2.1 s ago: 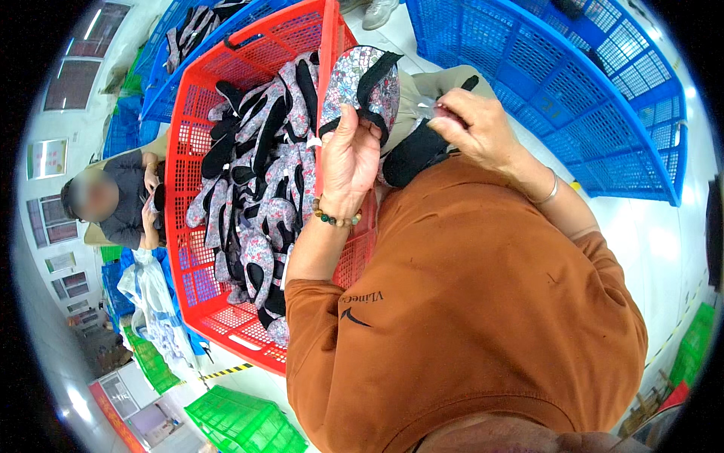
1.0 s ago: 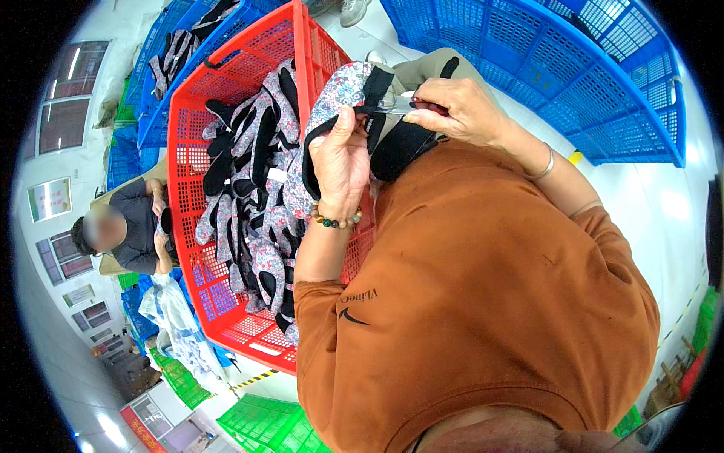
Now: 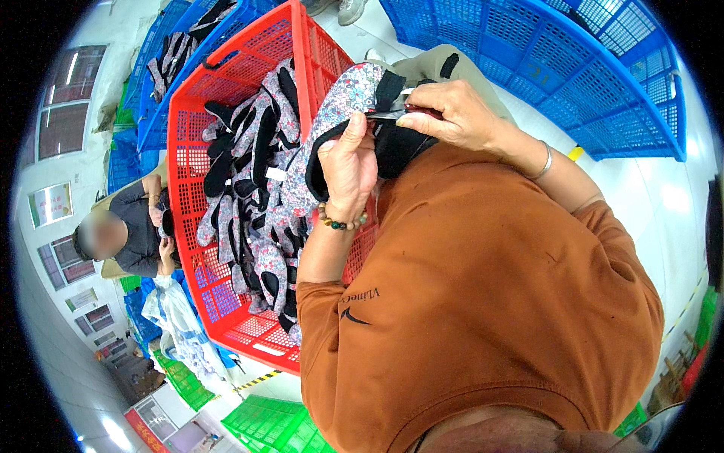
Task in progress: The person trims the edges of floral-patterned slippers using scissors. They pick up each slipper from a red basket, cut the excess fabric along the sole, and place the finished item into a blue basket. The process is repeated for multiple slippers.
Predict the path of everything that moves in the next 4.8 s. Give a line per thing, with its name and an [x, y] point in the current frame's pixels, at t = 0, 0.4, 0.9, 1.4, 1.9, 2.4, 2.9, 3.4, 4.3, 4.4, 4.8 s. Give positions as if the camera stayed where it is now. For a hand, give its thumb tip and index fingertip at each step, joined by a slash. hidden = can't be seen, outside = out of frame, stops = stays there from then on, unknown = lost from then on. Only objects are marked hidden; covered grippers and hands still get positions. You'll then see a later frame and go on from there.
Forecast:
red-handled scissors: [403, 112] [402, 113] [410, 73] [391, 105] [390, 91] [384, 84] [374, 111] [378, 121] [411, 72] [415, 85] [431, 70]
floral slipper: [337, 125] [338, 126] [340, 122] [341, 106] [343, 105] [345, 109] [349, 118] [352, 109] [339, 113] [343, 111] [345, 122]
left hand: [357, 115]/[356, 105] [357, 115]/[359, 113] [344, 114]/[353, 103] [318, 106]/[328, 97] [311, 109]/[326, 90] [316, 110]/[331, 90] [306, 112]/[323, 88] [309, 112]/[331, 85] [304, 131]/[327, 96] [312, 129]/[334, 92] [360, 124]/[372, 129]
right hand: [404, 126]/[424, 113] [405, 125]/[423, 118] [413, 91]/[424, 98] [392, 118]/[401, 103] [384, 107]/[396, 99] [386, 98]/[393, 97] [372, 132]/[385, 103] [376, 136]/[387, 112] [405, 90]/[408, 71] [404, 103]/[408, 75] [407, 84]/[409, 64]

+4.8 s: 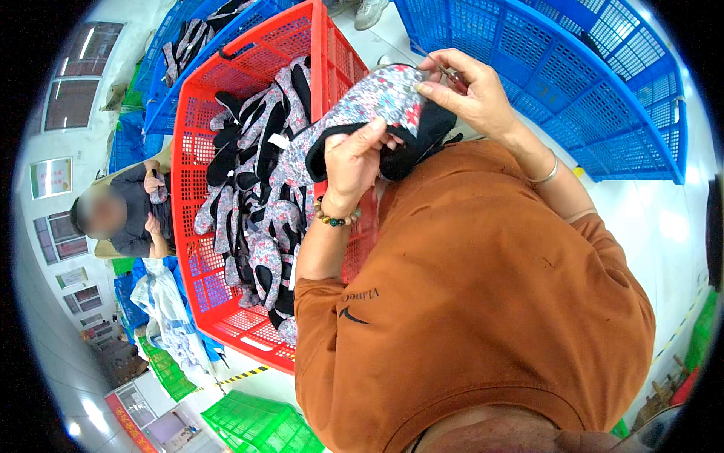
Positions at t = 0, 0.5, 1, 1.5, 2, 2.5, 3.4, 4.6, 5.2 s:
red-handled scissors: [446, 77] [448, 72] [441, 61] [401, 114] [446, 70] [456, 66] [421, 89] [431, 90] [451, 69]
floral slipper: [360, 119] [353, 127] [355, 129] [363, 126] [408, 80] [418, 85] [434, 123] stops
left hand: [374, 122]/[385, 128] [370, 120]/[385, 124] [386, 120]/[397, 127] [423, 165]/[416, 167] [418, 133]/[389, 135] [395, 125]/[396, 110] [391, 124]/[384, 109] [391, 134]/[407, 127] [404, 125]/[414, 107]
right hand: [423, 89]/[426, 69] [428, 80]/[435, 69] [439, 69]/[440, 58] [396, 132]/[414, 112] [438, 73]/[441, 68] [443, 71]/[450, 74] [416, 102]/[424, 91] [421, 102]/[436, 102] [444, 80]/[451, 80]

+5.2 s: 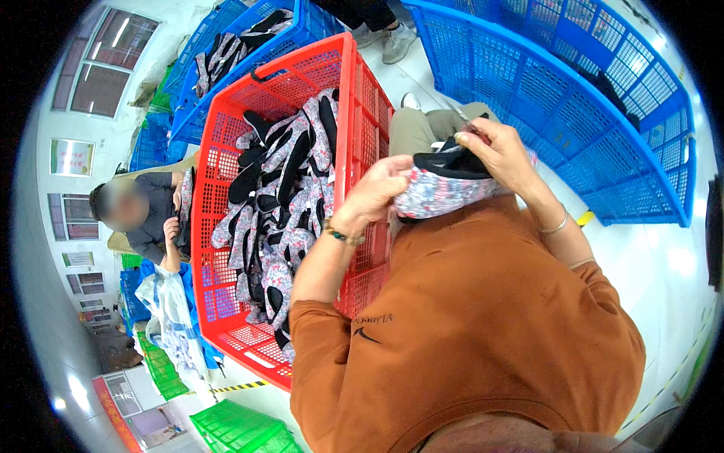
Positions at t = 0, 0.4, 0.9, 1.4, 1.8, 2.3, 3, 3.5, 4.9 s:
red-handled scissors: [469, 125] [497, 109] [482, 127] [462, 144] [467, 157] [461, 169] [455, 171] [430, 162] [440, 202]
floral slipper: [410, 221] [410, 221] [442, 180] [436, 193] [419, 226] [447, 234] [408, 243] [399, 252] [388, 259]
left hand: [421, 178]/[432, 158] [206, 78]/[215, 73] [431, 186]/[424, 162] [433, 198]/[439, 189] [397, 190]/[425, 168] [443, 225]/[441, 199] [410, 201]/[416, 188] [407, 225]/[416, 208] [412, 192]/[419, 201]
right hand: [462, 135]/[469, 135] [488, 117]/[484, 118] [471, 128]/[475, 126] [457, 169]/[453, 135] [468, 182]/[467, 163] [472, 189]/[465, 177] [444, 193]/[438, 179] [427, 174]/[435, 171] [450, 216]/[458, 194]

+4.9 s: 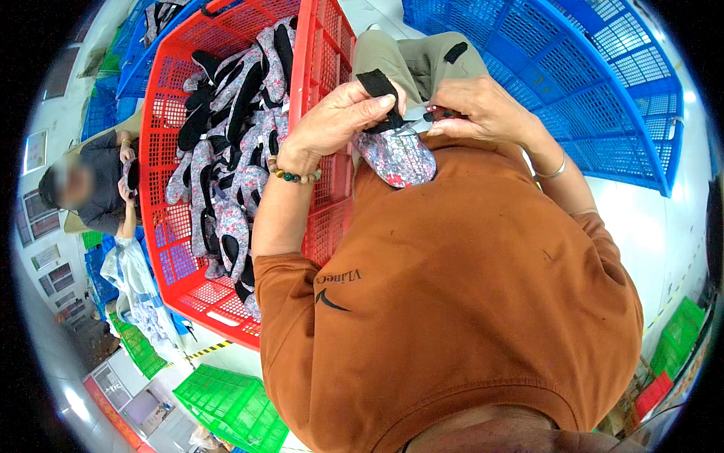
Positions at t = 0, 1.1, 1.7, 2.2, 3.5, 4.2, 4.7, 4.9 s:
red-handled scissors: [422, 118] [416, 124] [418, 122] [416, 92] [416, 75] [429, 124] [446, 83] [452, 81]
floral slipper: [395, 149] [396, 153] [397, 152] [397, 150] [393, 146] [392, 148] [396, 128] [390, 144]
left hand: [392, 101]/[399, 113] [388, 132]/[400, 128] [386, 131]/[395, 132] [386, 140]/[397, 132] [389, 144]/[395, 130] [353, 149]/[375, 135] [376, 124]/[385, 120] [369, 138]/[392, 116]
right hand: [434, 134]/[443, 111] [431, 138]/[439, 114] [430, 132]/[448, 114] [414, 111]/[411, 98] [410, 85]/[414, 84] [421, 149]/[418, 123] [432, 116]/[440, 92] [435, 107]/[444, 87]

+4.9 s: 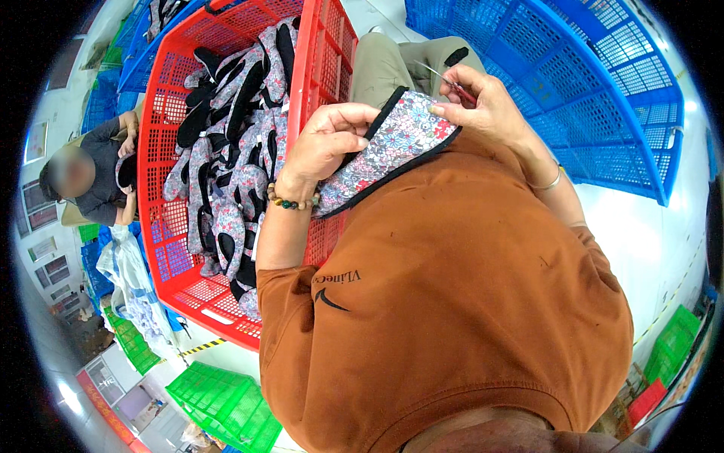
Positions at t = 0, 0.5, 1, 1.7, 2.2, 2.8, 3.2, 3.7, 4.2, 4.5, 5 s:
red-handled scissors: [451, 86] [444, 69] [424, 55] [411, 67] [400, 76] [407, 93] [401, 113] [395, 106] [390, 104] [386, 99] [376, 99]
floral slipper: [388, 147] [366, 119] [392, 88] [391, 94] [373, 114] [362, 167] [352, 166] stops
left hand: [367, 140]/[390, 119] [360, 128]/[364, 104] [385, 136]/[392, 95] [382, 120]/[372, 109] [360, 88]/[376, 72] [368, 114]/[383, 102] [356, 109]/[363, 100] [358, 110]/[365, 104] [357, 113]/[363, 100] [358, 118]/[363, 106] [359, 116]/[360, 108]
right hand: [433, 111]/[443, 92] [442, 84]/[437, 92] [404, 108]/[413, 52] [407, 96]/[408, 44] [413, 88]/[409, 58] [392, 109]/[410, 102] [405, 130]/[427, 109] [396, 118]/[425, 109] [389, 118]/[419, 107] [387, 113]/[417, 103] [373, 118]/[406, 103]

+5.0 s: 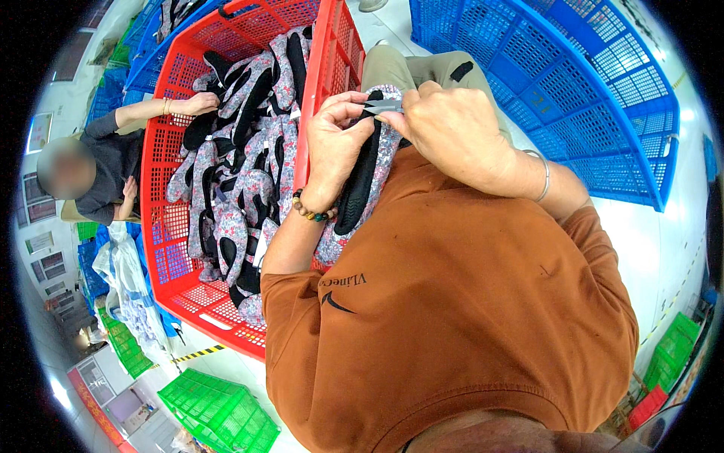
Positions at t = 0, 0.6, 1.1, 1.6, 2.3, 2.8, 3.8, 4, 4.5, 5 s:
red-handled scissors: [391, 106] [387, 105] [381, 95] [393, 75] [405, 105] [407, 110] outside outside [402, 34] [395, 51]
floral slipper: [362, 172] [361, 173] [361, 176] [341, 184] [352, 196] [355, 201] [361, 84] [370, 56] [372, 102] [368, 105]
left hand: [373, 122]/[373, 115] [374, 121]/[371, 115] [376, 110]/[373, 97] [368, 114]/[377, 107] [373, 137]/[383, 129] [382, 136]/[395, 127] [333, 13]/outside [339, 4]/outside [349, 53]/[356, 45] [348, 57]/[352, 50]
right hand: [389, 123]/[419, 111] [388, 120]/[419, 108] [392, 119]/[399, 87] [389, 110]/[378, 84] [395, 134]/[402, 120] [403, 137]/[406, 111] [362, 6]/outside outside [386, 55]/[386, 41] [400, 69]/[416, 49]

